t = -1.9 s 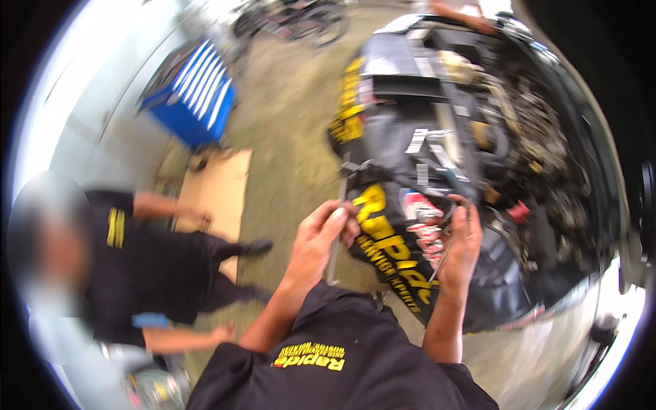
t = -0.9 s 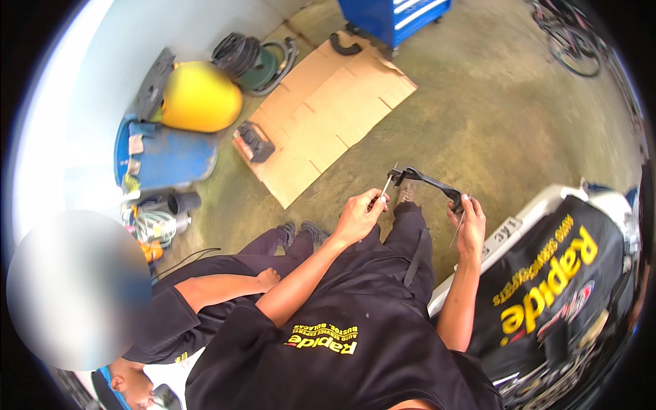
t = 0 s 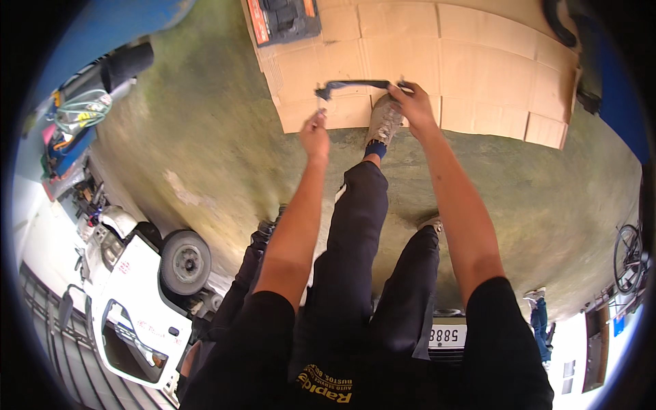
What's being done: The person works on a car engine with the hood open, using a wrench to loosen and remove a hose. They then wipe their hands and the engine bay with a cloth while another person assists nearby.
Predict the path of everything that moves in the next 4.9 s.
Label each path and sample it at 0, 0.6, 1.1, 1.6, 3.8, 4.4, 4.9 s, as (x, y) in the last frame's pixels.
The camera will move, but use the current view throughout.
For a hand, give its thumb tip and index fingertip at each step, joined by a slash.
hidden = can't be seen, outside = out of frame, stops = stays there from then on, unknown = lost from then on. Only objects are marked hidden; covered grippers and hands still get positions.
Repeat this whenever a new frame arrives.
black battery hold-down bracket with metal rods: (359, 83) (286, 42) (286, 42) hidden hidden hidden hidden
left hand: (324, 114)/(325, 110) (306, 110)/(305, 108) (384, 401)/outside (391, 397)/(397, 394) (393, 387)/(396, 384) stops
right hand: (393, 87)/(399, 84) (388, 106)/(393, 107) (415, 403)/(413, 391) outside (390, 379)/(390, 374) (391, 383)/(390, 379) (396, 382)/(394, 377)

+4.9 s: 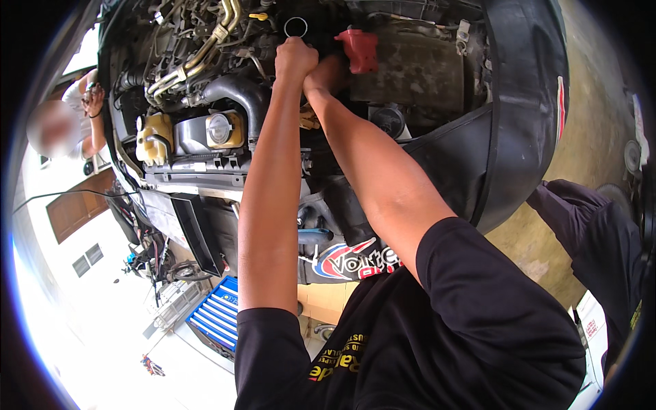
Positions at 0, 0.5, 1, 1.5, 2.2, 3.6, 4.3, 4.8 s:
left hand: (309, 47)/(298, 46) (324, 42)/(306, 46) (316, 41)/(301, 45) (313, 43)/(301, 49) (283, 48)/(286, 48) (303, 53)/(301, 53) (279, 58)/(274, 57) (286, 31)/(271, 36)
right hand: (302, 59)/(315, 63) (292, 70)/(301, 67) (290, 62)/(298, 57) (289, 58)/(294, 51) (311, 59)/(319, 54) (314, 44)/(334, 34) (324, 58)/(327, 58) (330, 36)/(328, 49)

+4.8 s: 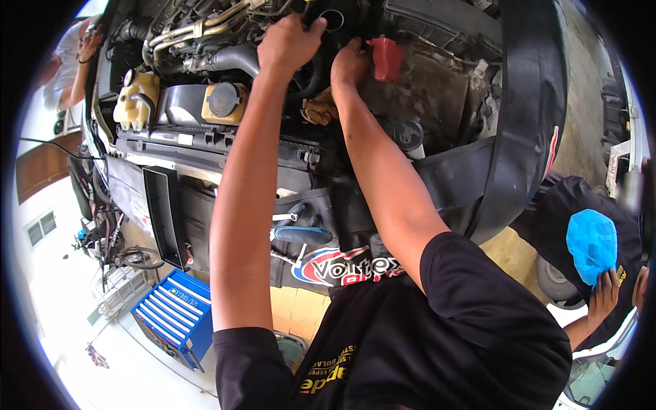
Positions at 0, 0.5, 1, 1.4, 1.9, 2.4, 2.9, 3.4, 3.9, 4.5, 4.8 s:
left hand: (324, 20)/(302, 20) (355, 22)/(312, 27) (351, 19)/(319, 26) (350, 20)/(318, 29) (353, 22)/(320, 29) (352, 22)/(319, 31) (350, 15)/(310, 24) (342, 12)/(304, 16) (349, 14)/(319, 22) (342, 15)/(323, 25) (342, 15)/(324, 24)
right hand: (357, 39)/(347, 52) (357, 18)/(332, 18) (349, 19)/(332, 23) (352, 19)/(335, 21) (353, 19)/(334, 21) (348, 20)/(334, 24) (348, 10)/(337, 12) (344, 15)/(331, 12) (344, 14)/(333, 10) (338, 14)/(333, 12) (341, 18)/(338, 15)

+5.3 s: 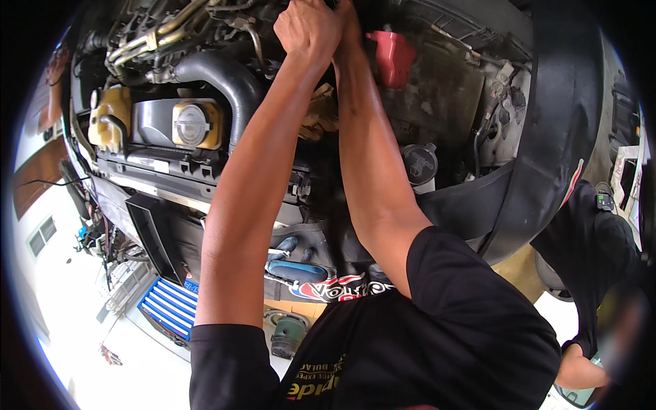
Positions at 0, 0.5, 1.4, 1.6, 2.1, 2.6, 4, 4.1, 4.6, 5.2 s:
black air intake elbow hose: hidden (331, 6) outside outside outside (323, 3) (234, 360) (245, 359) (287, 338) (322, 315)
left hand: outside/(309, 14) (342, 3)/(317, 15) (350, 5)/(309, 16) (348, 12)/(309, 23) outside/(279, 17) outside/(257, 25) (236, 384)/(244, 374) (246, 382)/(252, 372) (286, 359)/(295, 351) (315, 331)/(324, 328)
right hand: (326, 7)/(327, 1) (327, 12)/(329, 5) (343, 2)/outside (340, 6)/(326, 5) outside/(314, 19) (432, 9)/(345, 19) (588, 219)/(538, 169) (586, 217)/(529, 168) (565, 281)/(505, 232) (377, 307)/(347, 302)

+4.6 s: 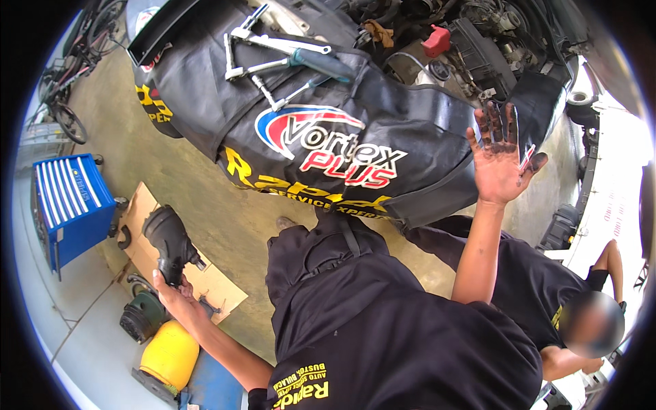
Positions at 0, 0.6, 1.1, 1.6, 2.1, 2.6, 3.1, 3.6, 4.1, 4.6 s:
black air intake elbow hose: (171, 242) (214, 263) (234, 264) (209, 297) (197, 375) outside outside (161, 404) (147, 402) (142, 382)
left hand: (153, 272)/(169, 270) (197, 279)/(209, 283) (220, 280)/(232, 284) (208, 322)/(220, 316) (213, 383)/(211, 380) outside outside outside outside (150, 395)/(154, 389)
right hand: (549, 161)/(503, 105) (330, 217)/(279, 221) (270, 233)/(261, 226) (229, 206)/(204, 239) (168, 289)/(172, 298) (149, 323)/(156, 329) (114, 303)/(123, 313) (96, 282)/(105, 294) (88, 285)/(97, 296) (95, 285)/(103, 293)

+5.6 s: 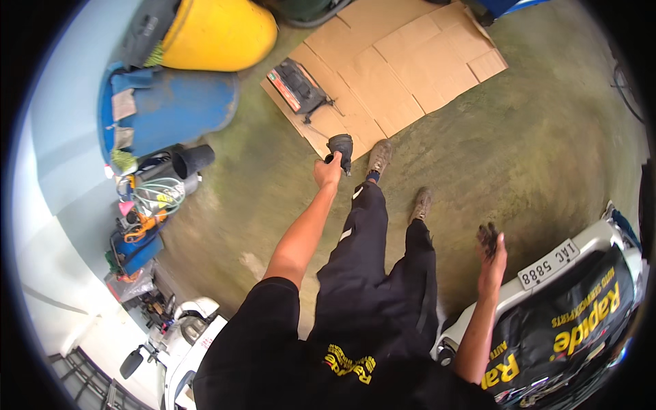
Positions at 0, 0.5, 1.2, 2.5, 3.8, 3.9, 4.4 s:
black air intake elbow hose: (340, 151) (328, 118) (297, 139) hidden hidden hidden hidden
left hand: (339, 152)/(325, 162) (331, 121)/(321, 131) (299, 188)/(298, 187) (233, 299)/(239, 298) (185, 295)/(189, 293) (183, 294)/(186, 291) (165, 284)/(169, 283)
right hand: (503, 236)/(490, 226) (443, 178)/(441, 183) (442, 193)/(448, 187) (165, 206)/(160, 200) (112, 261)/(112, 258) (112, 259)/(112, 256) (121, 253)/(122, 251)

